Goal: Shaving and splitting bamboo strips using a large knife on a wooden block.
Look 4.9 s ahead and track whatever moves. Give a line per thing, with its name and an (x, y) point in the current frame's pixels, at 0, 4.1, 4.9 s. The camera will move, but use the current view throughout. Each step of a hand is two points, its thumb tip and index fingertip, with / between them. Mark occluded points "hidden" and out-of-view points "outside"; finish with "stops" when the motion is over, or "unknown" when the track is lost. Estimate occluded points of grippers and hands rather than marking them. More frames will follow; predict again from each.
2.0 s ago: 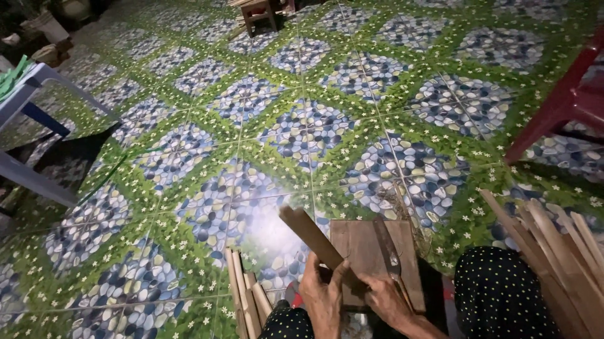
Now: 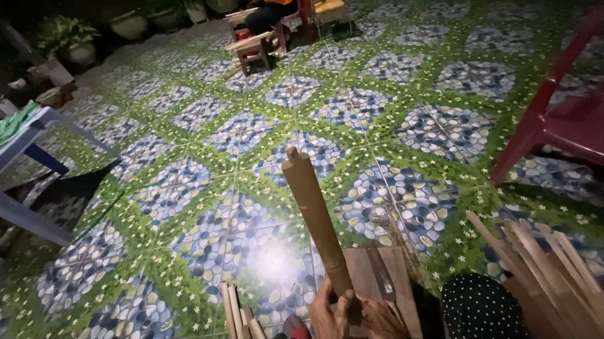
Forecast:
wide bamboo strip with notched end: (321, 226) (262, 212) (332, 202)
left hand: (347, 289)/(344, 281) (301, 260)/(300, 255) (349, 253)/(350, 246)

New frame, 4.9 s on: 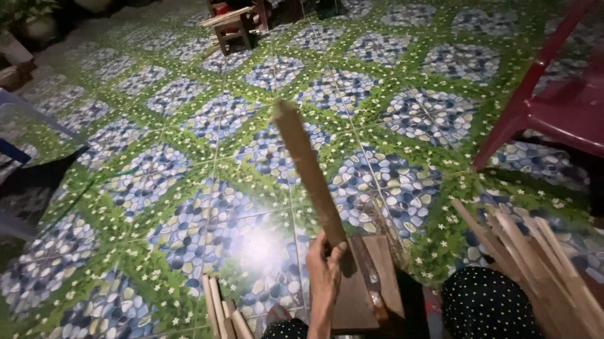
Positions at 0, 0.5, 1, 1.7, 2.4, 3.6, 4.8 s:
wide bamboo strip with notched end: (316, 188) (283, 222) (293, 252) (292, 267) (291, 276) (275, 279) (303, 271)
large knife with orange handle: (372, 282) (372, 284) (378, 287) (388, 274) (391, 289) (387, 293) (362, 291)
left hand: (334, 242)/(334, 233) (318, 254)/(315, 255) (330, 270)/(337, 257) (332, 263)/(320, 252) (306, 271)/(300, 263) (284, 278)/(285, 267) (279, 278)/(267, 283)

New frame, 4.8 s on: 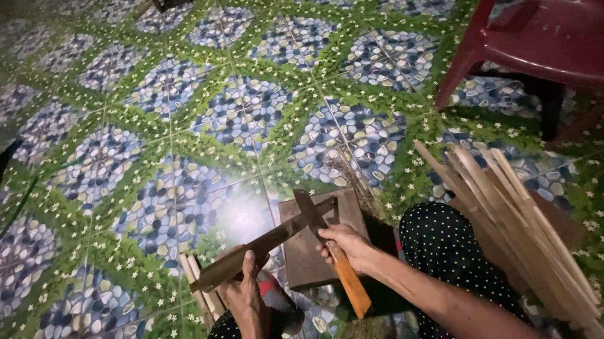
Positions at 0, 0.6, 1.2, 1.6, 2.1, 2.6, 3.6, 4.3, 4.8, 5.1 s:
wide bamboo strip with notched end: (272, 240) (275, 241) (278, 239) (276, 241) (274, 241) (275, 242) (281, 248) (278, 246) (274, 245) (271, 246)
large knife with orange handle: (330, 250) (322, 257) (322, 260) (326, 255) (326, 257) (328, 257) (329, 256) (329, 263) (332, 257) (333, 260)
left hand: (246, 252)/(238, 258) (253, 253)/(247, 253) (258, 251)/(255, 253) (257, 252)/(252, 253) (255, 251)/(251, 253) (257, 254)/(250, 256) (263, 269)/(260, 261) (262, 255)/(264, 256) (266, 261)/(258, 251) (265, 264)/(252, 250)
right hand: (318, 233)/(321, 237) (307, 238)/(307, 248) (308, 242)/(305, 252) (311, 237)/(309, 247) (310, 238)/(310, 248) (312, 239)/(311, 249) (316, 243)/(315, 254) stops

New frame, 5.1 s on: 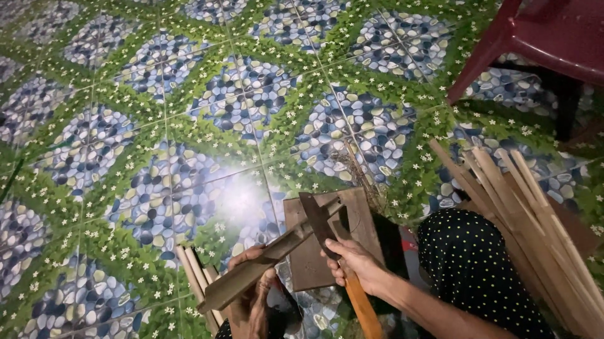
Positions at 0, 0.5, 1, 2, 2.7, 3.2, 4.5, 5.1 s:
wide bamboo strip with notched end: (277, 250) (276, 251) (278, 250) (279, 247) (276, 247) (276, 248) (280, 246) (303, 256)
left hand: (271, 270)/(256, 255) (267, 265)/(252, 251) (269, 261)/(254, 252) (263, 256)/(253, 259) (254, 254)/(248, 262) (253, 254)/(248, 261) (265, 257)/(263, 257) (305, 264)/(299, 267)
right hand: (324, 242)/(323, 255) (320, 244)/(322, 258) (322, 248)/(321, 263) (326, 244)/(323, 255) (335, 233)/(332, 245) (320, 249)/(319, 264) (320, 251)/(318, 263) (325, 236)/(332, 247)

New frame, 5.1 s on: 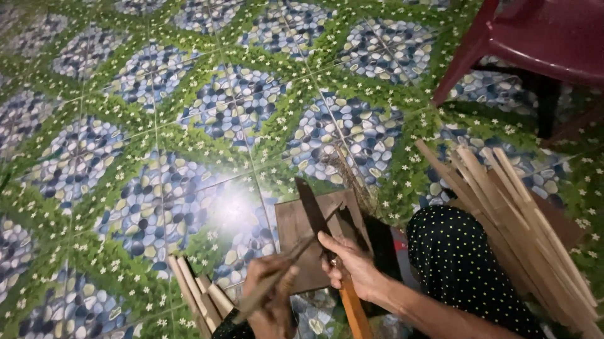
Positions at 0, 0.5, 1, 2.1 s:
wide bamboo strip with notched end: (294, 256) (319, 229) (259, 240) (244, 266)
large knife with orange handle: (332, 256) (342, 234) (330, 245) (344, 256)
left hand: (297, 264)/(291, 268) (313, 265)/(321, 260) (285, 253)/(284, 251) (251, 257)/(249, 255)
right hand: (317, 236)/(324, 247) (324, 234)/(328, 218) (316, 255)/(314, 238) (335, 234)/(336, 248)

